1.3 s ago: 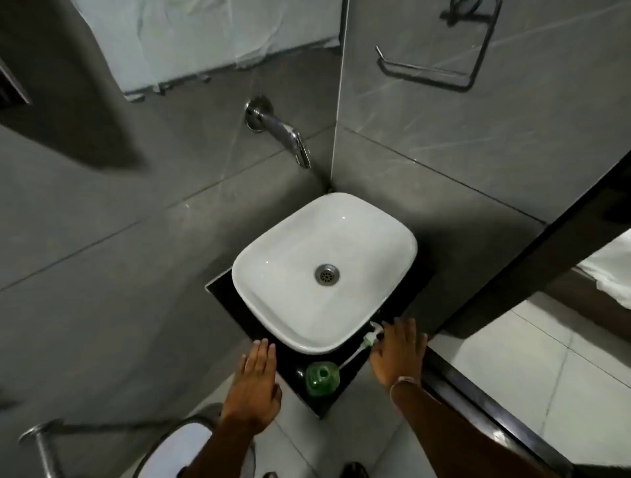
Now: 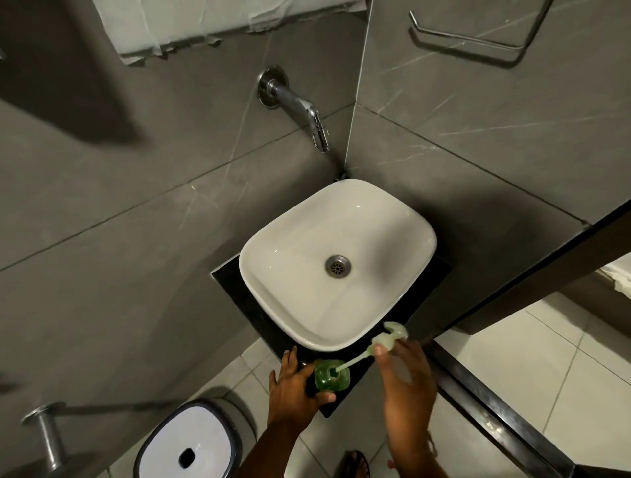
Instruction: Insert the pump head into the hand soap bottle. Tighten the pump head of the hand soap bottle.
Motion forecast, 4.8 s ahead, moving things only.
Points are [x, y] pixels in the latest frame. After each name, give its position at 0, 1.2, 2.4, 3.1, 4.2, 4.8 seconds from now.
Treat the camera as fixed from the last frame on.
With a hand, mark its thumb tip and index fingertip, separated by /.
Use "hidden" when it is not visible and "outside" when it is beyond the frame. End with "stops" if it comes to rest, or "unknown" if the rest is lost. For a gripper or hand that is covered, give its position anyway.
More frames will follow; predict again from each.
white soap pump head with tube: [385, 340] [335, 368] stops
left hand: [336, 396]/[323, 360] [324, 389]/[319, 362] [328, 390]/[319, 361] [324, 388]/[319, 360] [331, 389]/[320, 359] [325, 389]/[319, 358]
right hand: [375, 352]/[380, 342] [318, 382]/[333, 359] [318, 381]/[330, 358] [312, 377]/[338, 374] [319, 384]/[332, 370] [312, 377]/[339, 379]

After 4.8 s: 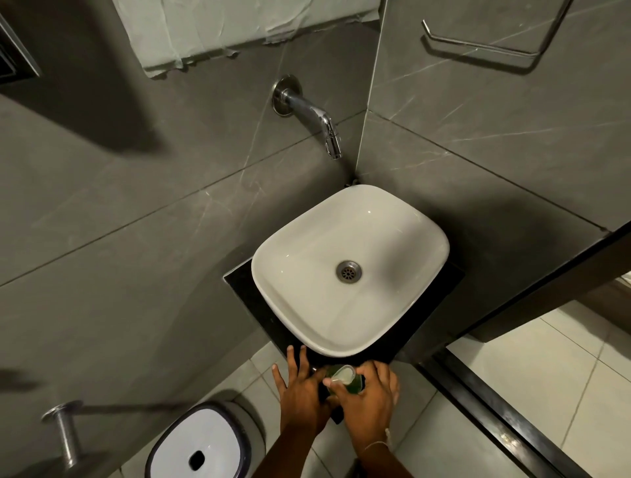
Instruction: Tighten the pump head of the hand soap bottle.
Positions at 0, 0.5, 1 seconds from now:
right hand: [324, 382]/[351, 386] [344, 375]/[346, 367] [349, 371]/[341, 360]

